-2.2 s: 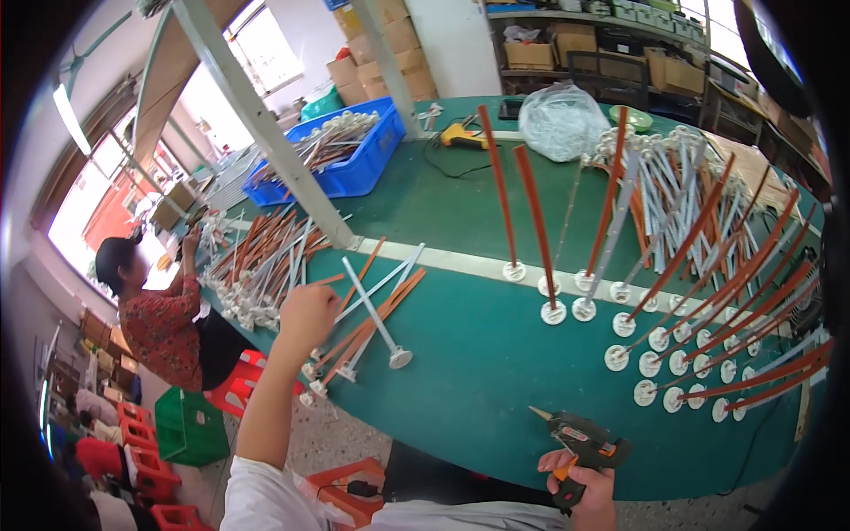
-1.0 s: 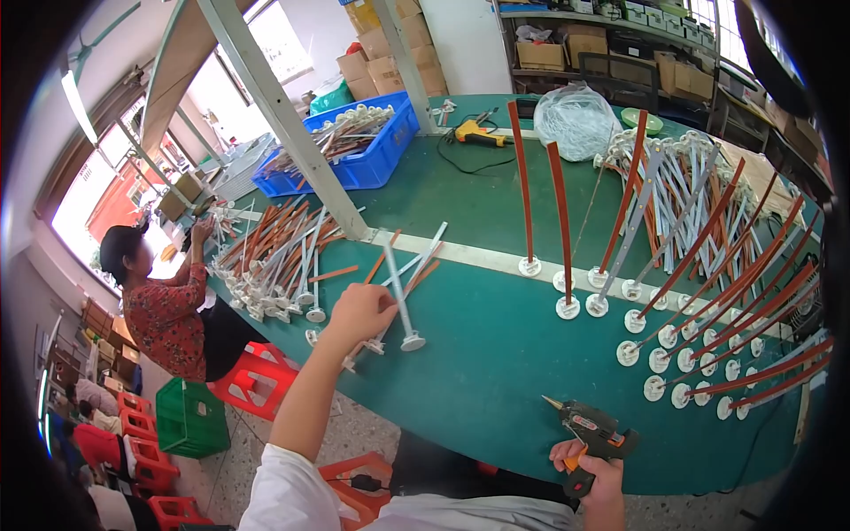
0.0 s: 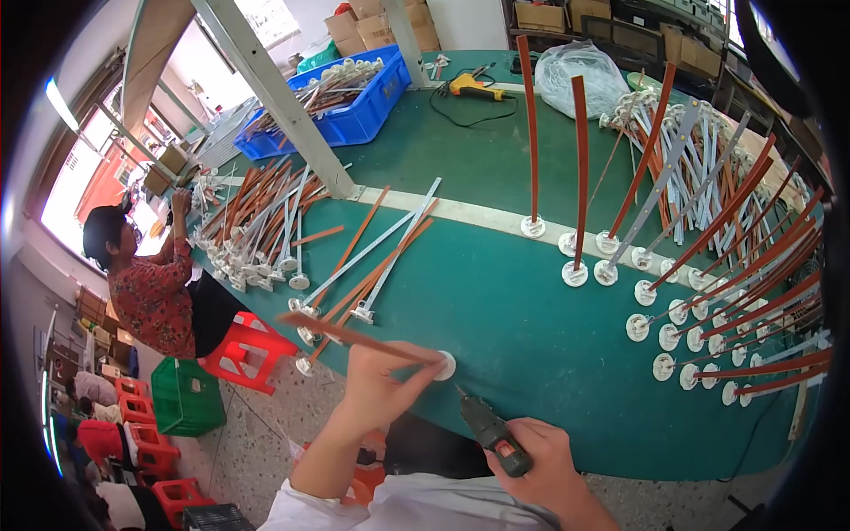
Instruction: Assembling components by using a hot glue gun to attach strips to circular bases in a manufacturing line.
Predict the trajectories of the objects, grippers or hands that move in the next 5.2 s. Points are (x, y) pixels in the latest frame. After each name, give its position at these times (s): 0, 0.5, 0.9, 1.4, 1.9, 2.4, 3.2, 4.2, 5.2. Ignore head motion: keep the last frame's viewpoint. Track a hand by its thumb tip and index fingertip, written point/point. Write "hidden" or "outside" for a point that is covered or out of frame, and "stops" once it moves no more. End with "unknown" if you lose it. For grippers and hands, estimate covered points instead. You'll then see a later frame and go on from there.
dark hot glue gun with orange trigger: (493, 431) (483, 419) (477, 414) (476, 415) (477, 418) stops
orange-backed LED strip on round white base: (379, 345) (391, 325) (396, 286) (413, 295) (418, 290) (420, 305) (373, 312) (350, 365) (352, 313)
right hand: (493, 453)/(507, 443) (490, 441)/(501, 428) (483, 434)/(494, 423) (483, 436)/(496, 427) (483, 438)/(499, 432) (485, 435)/(502, 433) stops

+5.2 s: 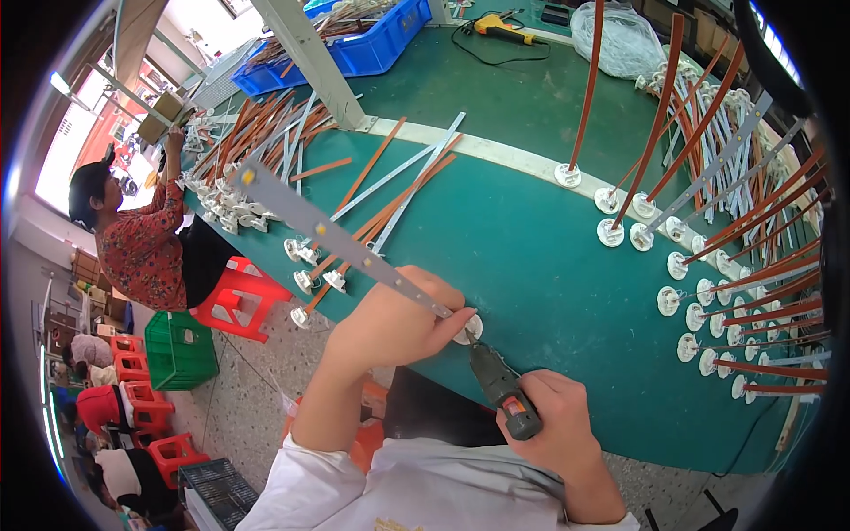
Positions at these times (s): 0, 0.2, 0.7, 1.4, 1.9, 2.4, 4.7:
dark hot glue gun with orange trigger: (501, 388) (500, 386) (498, 389) (503, 383) (503, 382) (504, 381) (596, 338)
orange-backed LED strip on round white base: (359, 256) (359, 244) (367, 238) (366, 235) (367, 233) (377, 262) (453, 225)
left hand: (466, 314)/(451, 315) (463, 311)/(454, 310) (463, 310)/(454, 309) (462, 309)/(454, 309) (462, 307)/(456, 307) (469, 316)/(454, 316) (475, 300)/(464, 279)
right hand: (509, 408)/(524, 400) (507, 407)/(525, 402) (503, 407)/(520, 401) (507, 400)/(527, 404) (509, 399)/(520, 397) (510, 400)/(532, 404) (601, 250)/(601, 248)

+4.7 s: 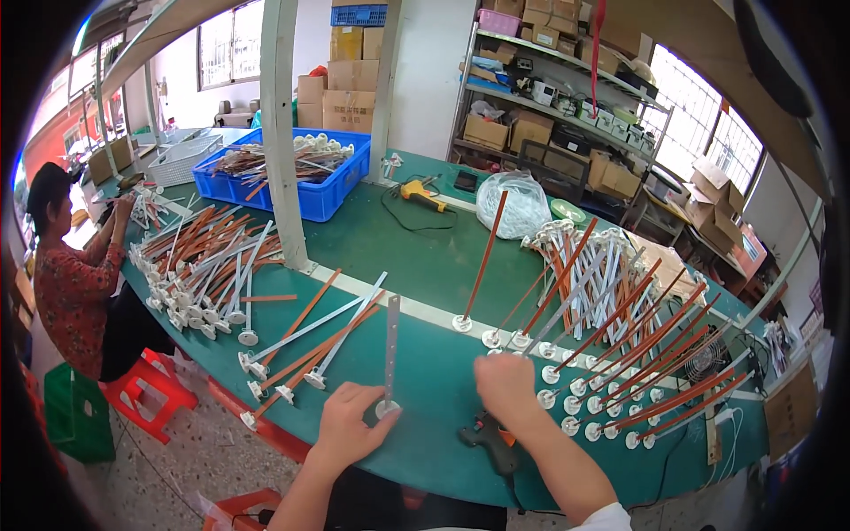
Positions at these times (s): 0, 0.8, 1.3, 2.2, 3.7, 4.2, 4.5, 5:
orange-backed LED strip on round white base: (390, 356) (364, 358) stops
translucent glue stick: hidden hidden hidden hidden outside (547, 517) (503, 487) (408, 474)
left hand: (399, 410)/(391, 395) (469, 506)/(464, 497) (581, 514)/(615, 497) (573, 525)/(628, 489) outside outside outside/(460, 520) (403, 488)/(417, 501)
right hand: (490, 372)/(489, 370) (582, 473)/(581, 477) (698, 477)/(690, 485) (712, 417)/(717, 414) outside (640, 461)/(598, 489) (476, 518)/(480, 519) (500, 463)/(518, 437)

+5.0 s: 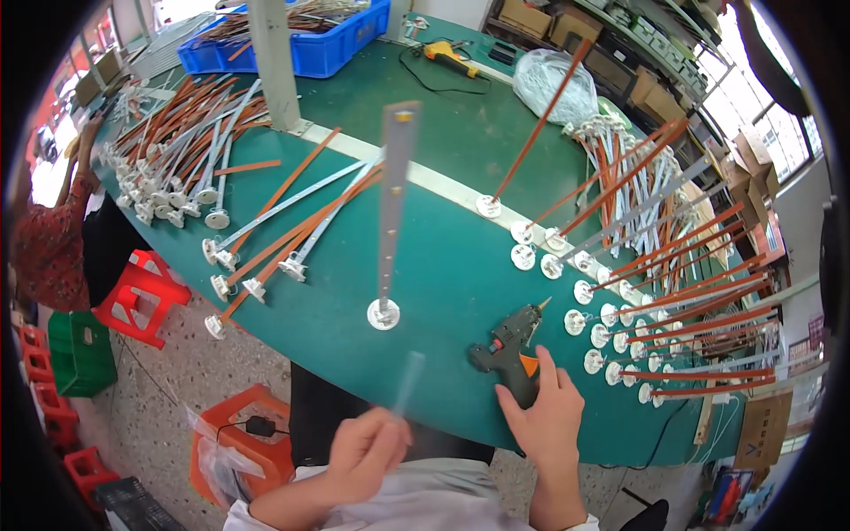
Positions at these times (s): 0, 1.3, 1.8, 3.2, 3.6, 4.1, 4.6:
dark hot glue gun with orange trigger: (511, 348) (589, 406) (577, 409) (476, 365) (451, 376) (441, 370) (439, 365)
orange-backed LED strip on round white base: (390, 219) (390, 219) (390, 219) (390, 219) (478, 219) (505, 241) (502, 241)
translucent glue stick: (401, 405) (481, 463) (479, 465) (548, 446) (526, 459) (520, 450) (516, 442)
left hand: (393, 425)/(408, 441) (447, 477)/(446, 475) (449, 479)/(449, 477) (477, 494)/(469, 486) (393, 333)/(382, 269) (391, 331)/(380, 273) (391, 330)/(383, 279)
right hand: (510, 395)/(537, 366) (540, 427)/(589, 402) (533, 434)/(577, 405) (460, 391)/(465, 376) (444, 400)/(450, 385) (434, 395)/(441, 389) (432, 391)/(440, 388)

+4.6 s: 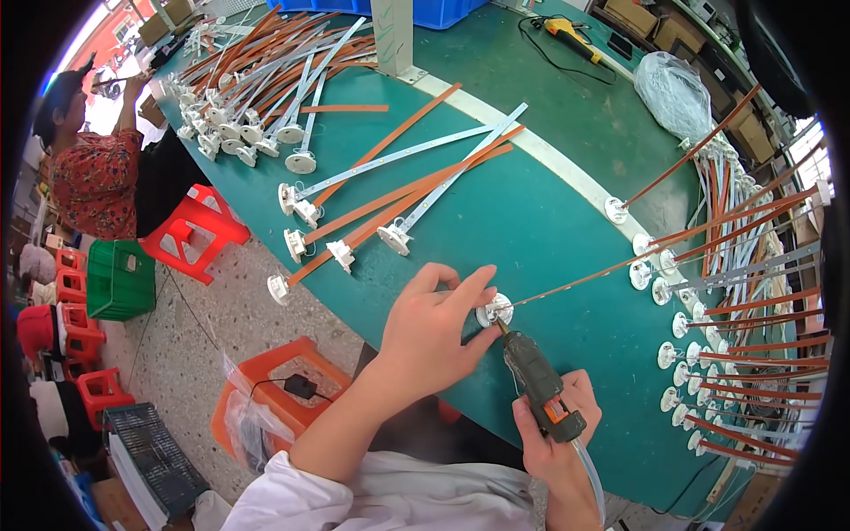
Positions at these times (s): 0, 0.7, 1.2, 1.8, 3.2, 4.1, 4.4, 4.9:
dark hot glue gun with orange trigger: (539, 381) (541, 380) (525, 379) (637, 455) (615, 448) (606, 453) (512, 426) (508, 418)
orange-backed LED strip on round white base: (637, 258) (629, 241) (571, 241) (636, 293) (722, 315) stops
orange-backed LED strip on round white base: (380, 162) (380, 162) (380, 162) (380, 162) (384, 156) (294, 148) (379, 302) (463, 194)
translucent glue stick: (591, 475) (592, 475) (574, 475) (626, 520) (613, 507) (578, 510) (561, 510) (555, 506)
left hand: (490, 327)/(499, 270) (493, 326)/(494, 271) (486, 330)/(490, 276) (552, 344)/(571, 314) (341, 192)/(339, 171) (429, 232)/(417, 227) (490, 333)/(485, 330) (503, 336)/(502, 334)
right hand: (519, 404)/(529, 403) (521, 403)/(532, 407) (518, 404)/(527, 401) (612, 464)/(629, 444) (616, 464)/(624, 437) (579, 468)/(606, 445) (518, 450)/(534, 431) (511, 442)/(523, 427)

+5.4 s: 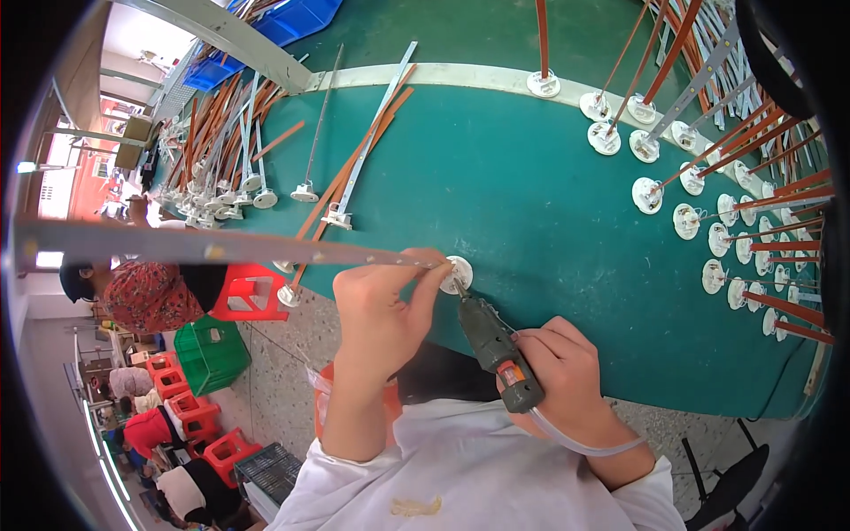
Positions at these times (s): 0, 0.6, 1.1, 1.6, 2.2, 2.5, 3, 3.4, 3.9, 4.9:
orange-backed LED strip on round white base: (272, 250) (287, 227) (290, 223) (300, 217) (313, 195) (322, 195) (318, 214) (309, 274) (295, 221) (326, 178)
translucent glue stick: (579, 446) (571, 447) (567, 451) (570, 444) (567, 444) (568, 442) (565, 436) (568, 433) (578, 425) (577, 430)
left hand: (443, 266)/(435, 267) (434, 265)/(430, 263) (436, 265)/(430, 265) (437, 265)/(432, 261) (444, 266)/(440, 262) (441, 267)/(441, 262) (439, 271)/(454, 261) (439, 281)/(441, 261) (434, 264)/(433, 255) (449, 265)/(444, 258)
right hand: (515, 373)/(517, 349) (512, 366)/(515, 348) (508, 368)/(520, 366) (508, 366)/(522, 365) (504, 366)/(518, 367) (504, 366)/(518, 366) (504, 359)/(520, 367) (505, 360)/(520, 365) (508, 358)/(524, 365) (513, 358)/(529, 366)

